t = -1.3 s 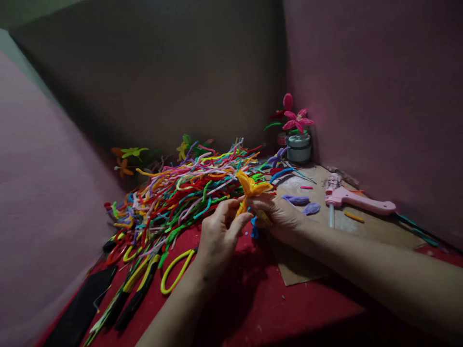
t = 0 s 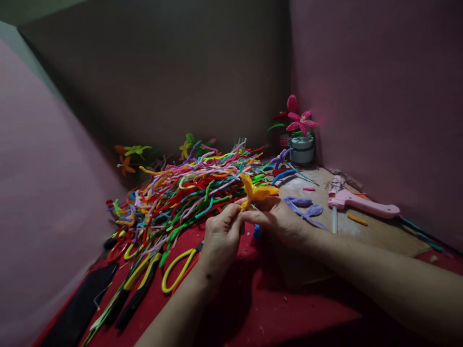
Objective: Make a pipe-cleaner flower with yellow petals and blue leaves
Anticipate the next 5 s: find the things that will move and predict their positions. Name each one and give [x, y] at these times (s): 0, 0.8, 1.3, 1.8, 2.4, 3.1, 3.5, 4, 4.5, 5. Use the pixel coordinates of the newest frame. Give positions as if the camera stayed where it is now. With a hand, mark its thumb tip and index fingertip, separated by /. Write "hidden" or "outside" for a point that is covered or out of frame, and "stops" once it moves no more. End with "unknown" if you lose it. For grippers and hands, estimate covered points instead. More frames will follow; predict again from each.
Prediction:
left hand: [247, 212]/[248, 223] [250, 218]/[250, 225] [245, 211]/[246, 223] [249, 217]/[250, 212] [244, 212]/[247, 216] [247, 211]/[250, 217] [248, 216]/[244, 207] [245, 212]/[248, 217] stops
right hand: [245, 211]/[237, 204] [250, 205]/[247, 207] [248, 207]/[238, 204] [250, 202]/[244, 201] [248, 205]/[240, 204] [251, 204]/[242, 200] [250, 205]/[246, 202] [249, 207]/[241, 201] [250, 204]/[240, 202] [250, 204]/[242, 203]

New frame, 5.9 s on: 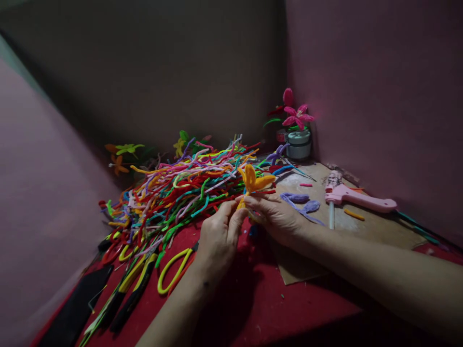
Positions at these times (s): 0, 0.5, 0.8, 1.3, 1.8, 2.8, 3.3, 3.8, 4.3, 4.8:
yellow pipe-cleaner flower: [252, 185] [251, 186] [251, 186] [251, 187] [254, 185] [247, 192] [250, 188] [252, 182] [248, 188] [243, 190]
left hand: [242, 208]/[247, 211] [252, 216]/[247, 215] [245, 214]/[249, 218] [243, 212]/[243, 216] [248, 222]/[245, 216] [244, 229]/[248, 231] [246, 219]/[248, 221] [246, 213]/[248, 220] [244, 217]/[243, 224] [236, 218]/[236, 228]
right hand: [247, 198]/[240, 202] [245, 199]/[242, 202] [245, 200]/[243, 203] [245, 200]/[243, 203] [248, 197]/[248, 198] [243, 206]/[240, 208] [245, 204]/[241, 204] [246, 199]/[235, 199] [241, 202]/[236, 203] [241, 211]/[232, 210]

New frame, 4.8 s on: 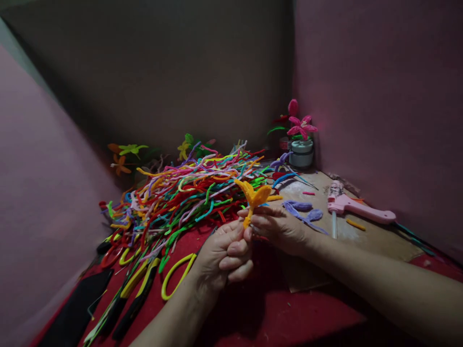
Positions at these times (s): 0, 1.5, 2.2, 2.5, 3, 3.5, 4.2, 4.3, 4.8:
left hand: [247, 226]/[247, 236] [250, 229]/[253, 235] [251, 224]/[250, 234] [248, 231]/[253, 243] [250, 236]/[252, 238] [247, 229]/[250, 237] [249, 226]/[248, 237] [248, 228]/[250, 238] [250, 232]/[249, 233]

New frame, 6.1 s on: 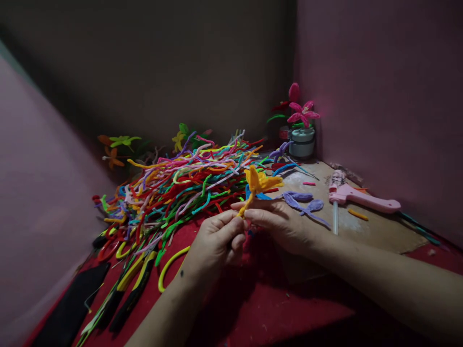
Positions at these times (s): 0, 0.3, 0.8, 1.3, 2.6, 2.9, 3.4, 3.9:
yellow pipe-cleaner flower: [256, 186] [259, 186] [258, 190] [258, 190] [251, 233] [248, 248] [251, 272] [251, 245]
left hand: [246, 217]/[245, 233] [245, 222]/[250, 233] [241, 227]/[246, 232] [247, 225]/[249, 234] [208, 200]/[223, 207] [234, 218]/[235, 250] [238, 222]/[231, 247] [241, 257]/[245, 263]
right hand: [246, 215]/[235, 213] [248, 213]/[237, 212] [247, 211]/[244, 212] [247, 211]/[245, 213] [246, 237]/[247, 245] [246, 248]/[248, 253] [254, 264]/[251, 269] [249, 240]/[250, 252]

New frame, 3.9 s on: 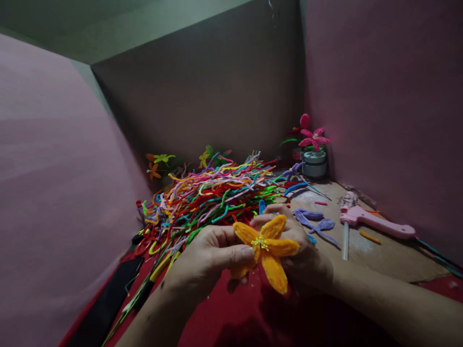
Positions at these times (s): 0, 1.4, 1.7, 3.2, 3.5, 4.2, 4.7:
yellow pipe-cleaner flower: [262, 247] [263, 227] [264, 225] [264, 228] [263, 272] [257, 252] [253, 263]
left hand: [254, 251]/[257, 259] [242, 230]/[253, 247] [254, 237]/[258, 247] [271, 254]/[267, 248] [286, 245]/[278, 249] [254, 219]/[252, 224] [271, 240]/[262, 253]
right hand: [260, 244]/[261, 254] [264, 232]/[260, 238] [263, 235]/[258, 241] [263, 228]/[264, 234] unknown

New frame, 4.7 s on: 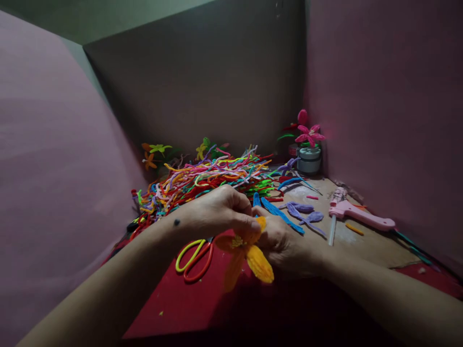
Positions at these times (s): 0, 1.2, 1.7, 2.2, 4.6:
yellow pipe-cleaner flower: [243, 247] [260, 227] [263, 225] [252, 217] [259, 210]
left hand: [261, 226]/[251, 237] [267, 245]/[271, 205] [271, 247]/[273, 205] [265, 239]/[265, 190] [249, 224]/[249, 235]
right hand: [247, 254]/[249, 264] [247, 237]/[251, 246] [249, 243]/[253, 242] unknown

